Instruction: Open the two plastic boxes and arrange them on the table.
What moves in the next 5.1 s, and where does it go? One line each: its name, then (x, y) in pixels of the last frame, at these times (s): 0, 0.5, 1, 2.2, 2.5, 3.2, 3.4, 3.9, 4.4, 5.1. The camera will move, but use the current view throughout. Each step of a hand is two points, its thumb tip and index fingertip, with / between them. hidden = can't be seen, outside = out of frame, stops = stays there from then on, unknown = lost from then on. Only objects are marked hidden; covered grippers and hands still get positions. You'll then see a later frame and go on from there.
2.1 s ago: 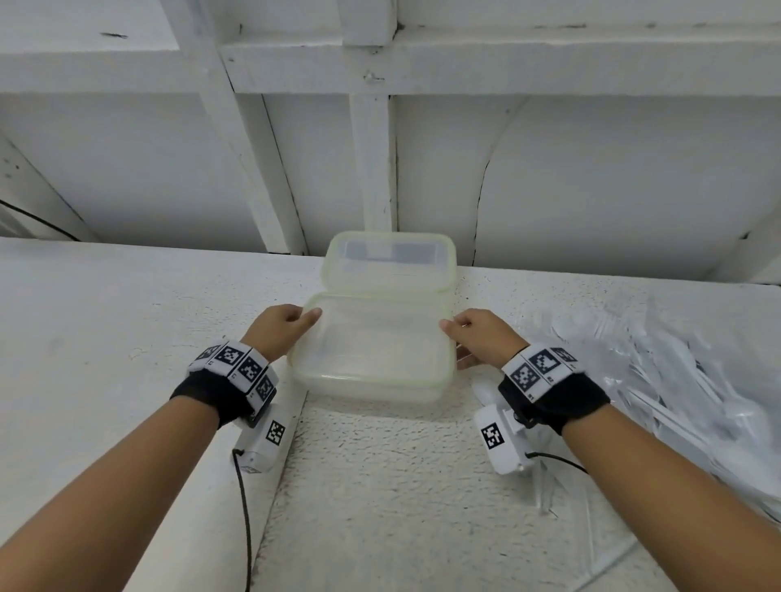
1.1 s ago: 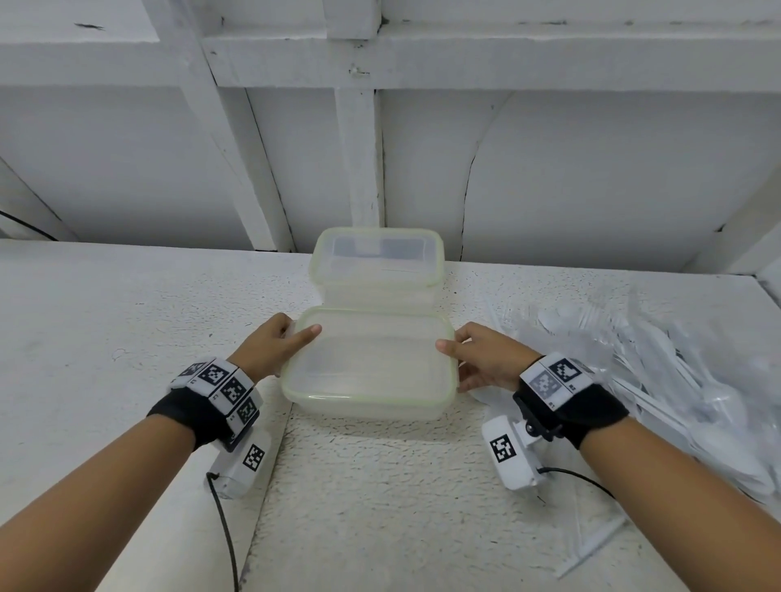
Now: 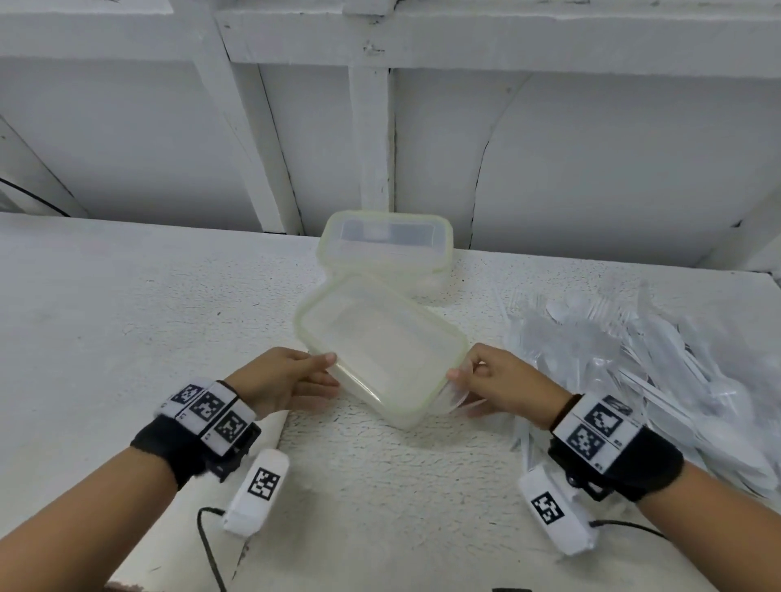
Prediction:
large clear plastic box: (381, 358) (381, 358) (378, 362) (358, 334) (383, 348) (388, 359) (384, 360) (384, 342) stops
large green-rimmed lid: (381, 344) (381, 345) (378, 349) (422, 309) (397, 363) (386, 376) stops
left hand: (337, 356)/(338, 374) (334, 356)/(332, 370) (327, 359)/(329, 370) (285, 284)/(288, 295) (304, 305)/(306, 315) (324, 291)/(332, 316) (313, 311)/(318, 335) (290, 244)/(297, 257) (326, 233)/(330, 242) (323, 238)/(335, 247)
right hand: (447, 366)/(461, 376) (428, 307)/(431, 333) (420, 323)/(421, 331) (470, 284)/(456, 269) (453, 317)/(441, 327) (461, 344)/(463, 349) (461, 331)/(460, 347) (468, 239)/(465, 249) (446, 240)/(445, 250) (446, 238)/(451, 245)

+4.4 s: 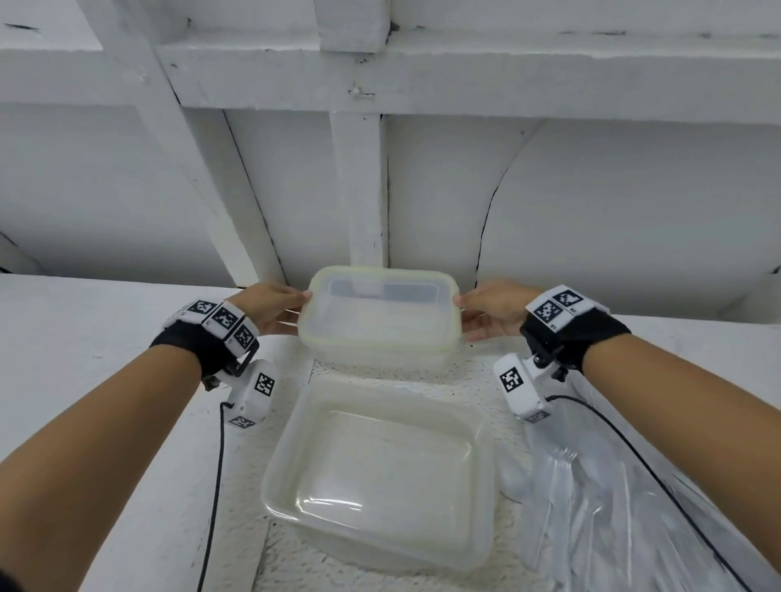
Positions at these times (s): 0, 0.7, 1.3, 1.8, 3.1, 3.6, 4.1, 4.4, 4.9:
small clear plastic box: (379, 321) (382, 327) (380, 328) (378, 335) (373, 344) (374, 344) (374, 345) (376, 346) (375, 354)
small green-rimmed lid: (379, 308) (382, 315) (380, 315) (379, 322) (372, 334) (374, 332) (373, 334) (375, 335) (368, 300)
left hand: (309, 296)/(315, 307) (306, 302)/(320, 312) (306, 298)/(309, 301) (310, 310)/(306, 362) (328, 352)/(337, 377) (306, 339)/(314, 362) (306, 340)/(314, 362) (308, 338)/(313, 361) (310, 262)/(326, 283)
right hand: (451, 303)/(451, 314) (452, 301)/(458, 310) (451, 302)/(458, 307) (451, 318)/(456, 317) (445, 331)/(450, 341) (402, 290)/(419, 309) (396, 299)/(407, 324) (406, 293)/(407, 308) (390, 342)/(378, 283)

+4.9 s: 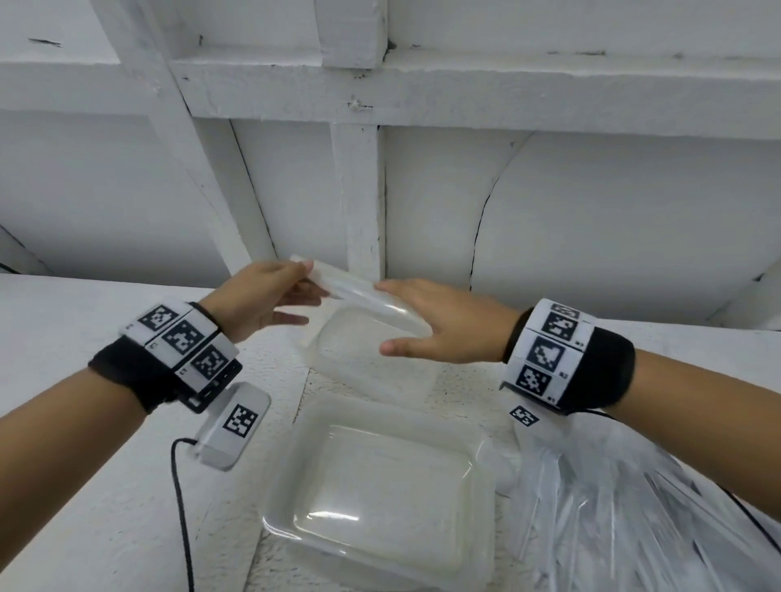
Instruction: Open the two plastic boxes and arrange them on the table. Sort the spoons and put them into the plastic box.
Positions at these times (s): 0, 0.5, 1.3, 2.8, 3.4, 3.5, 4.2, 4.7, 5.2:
large clear plastic box: (381, 491) (381, 491) (381, 491) (381, 491) (372, 487) (367, 487) (353, 454) stops
small clear plastic box: (370, 350) (375, 340) (397, 334) (377, 324) stops
small green-rimmed lid: (362, 297) (445, 287) (387, 348) stops
left hand: (309, 263)/(324, 282) (300, 318)/(299, 327) (328, 313)/(330, 318) (297, 300)/(295, 318) (303, 431)/(301, 454) (296, 432)/(295, 457) (287, 397)/(281, 402) (559, 475)/(558, 463) (631, 571)/(635, 548)
right hand: (384, 338)/(374, 283) (482, 266)/(469, 246) (475, 293)/(464, 311) (470, 318)/(466, 325) (481, 487)/(476, 467) (474, 479)/(463, 465) (478, 442)/(468, 440) (699, 537)/(672, 507) outside/(610, 557)

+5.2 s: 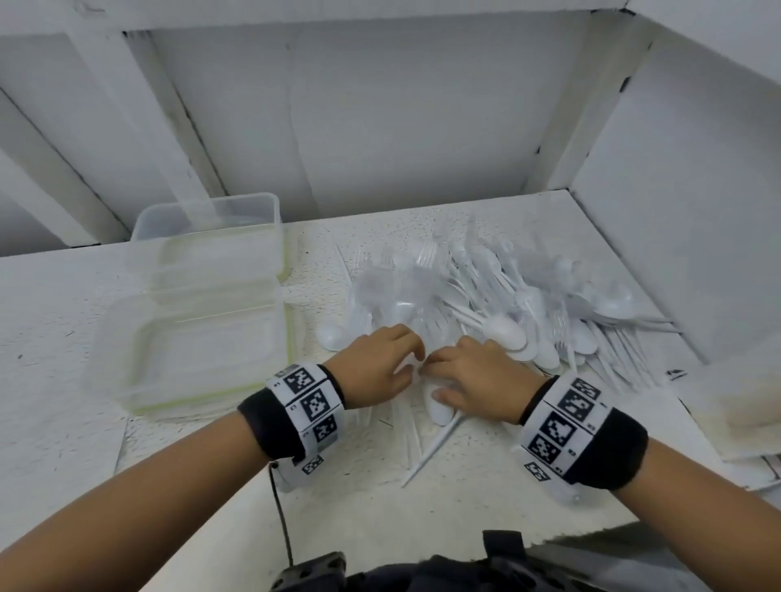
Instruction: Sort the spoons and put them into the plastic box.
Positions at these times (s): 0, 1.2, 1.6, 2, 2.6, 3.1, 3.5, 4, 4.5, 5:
bunch of white plastic spoons: hidden (455, 386) (403, 281) (352, 291) (436, 294) (490, 313) (431, 217) (374, 240) (390, 254) (375, 268)
left hand: (415, 366)/(423, 354) (443, 394)/(458, 360) (389, 272)/(409, 278) (352, 271)/(366, 287) (443, 308)/(442, 315) (484, 331)/(486, 306) (442, 222)/(441, 220) (382, 238)/(394, 256) (398, 263)/(407, 280) (384, 277)/(392, 292)
right hand: (430, 390)/(412, 367) (486, 368)/(481, 354) (476, 358)/(465, 355) (509, 429)/(482, 418) (523, 301)/(513, 286) (537, 284)/(552, 253) (507, 281)/(511, 264) (507, 384)/(518, 373) (435, 287)/(457, 294) (487, 191)/(475, 208)

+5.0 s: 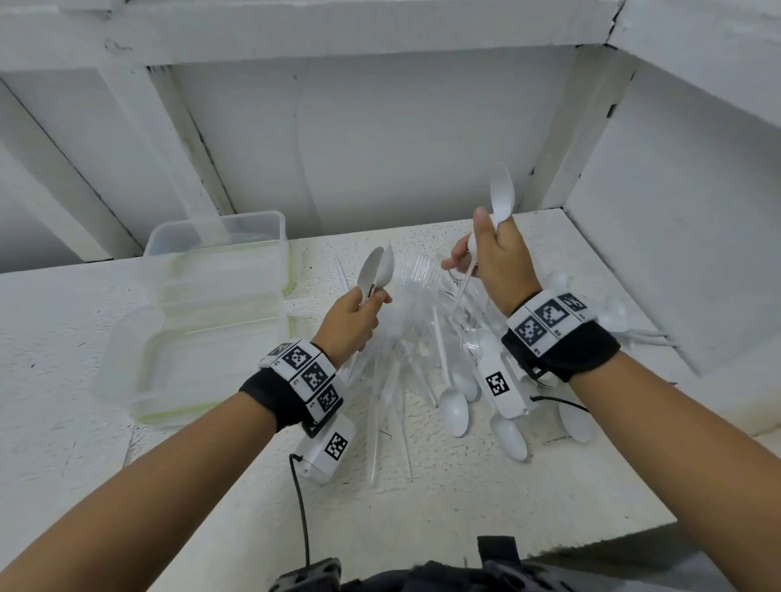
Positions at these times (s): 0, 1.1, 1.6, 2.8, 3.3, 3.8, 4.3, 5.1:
bunch of white plastic spoons: (373, 281) (401, 315) (332, 252) (337, 264) (347, 267) (350, 272) (348, 283) (349, 286)
left hand: (382, 290)/(390, 303) (394, 329)/(380, 339) (337, 265)/(344, 278) (308, 302)/(322, 310) (322, 293)/(326, 302) (328, 289)/(327, 302) (332, 304)/(356, 307) (345, 303)/(368, 302)
right hand: (478, 208)/(468, 224) (485, 363)/(488, 353) (462, 291)/(481, 292) (323, 248)/(328, 248) (339, 243)/(347, 257) (347, 249)/(350, 260) (338, 252)/(347, 240) (331, 265)/(347, 265)

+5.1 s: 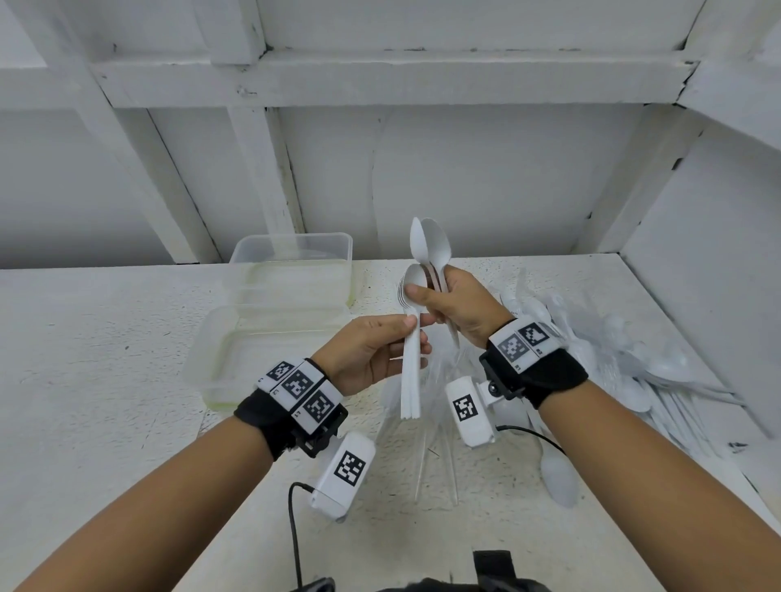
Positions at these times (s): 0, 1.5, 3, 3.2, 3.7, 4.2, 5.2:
bunch of white plastic spoons: (417, 305) (391, 304) (320, 280) (286, 305) (259, 376) (249, 379) (249, 379)
left hand: (414, 319)/(434, 321) (398, 302)/(402, 315) (324, 291)/(335, 296) (229, 295)/(239, 299) (203, 330)/(210, 325) (206, 326)/(210, 324) (515, 428)/(527, 409)
right hand: (402, 285)/(416, 286) (404, 291)/(390, 297) (349, 297)/(342, 280) (319, 309)/(311, 300) (284, 373)/(278, 366) (277, 373)/(271, 366) (539, 398)/(526, 387)

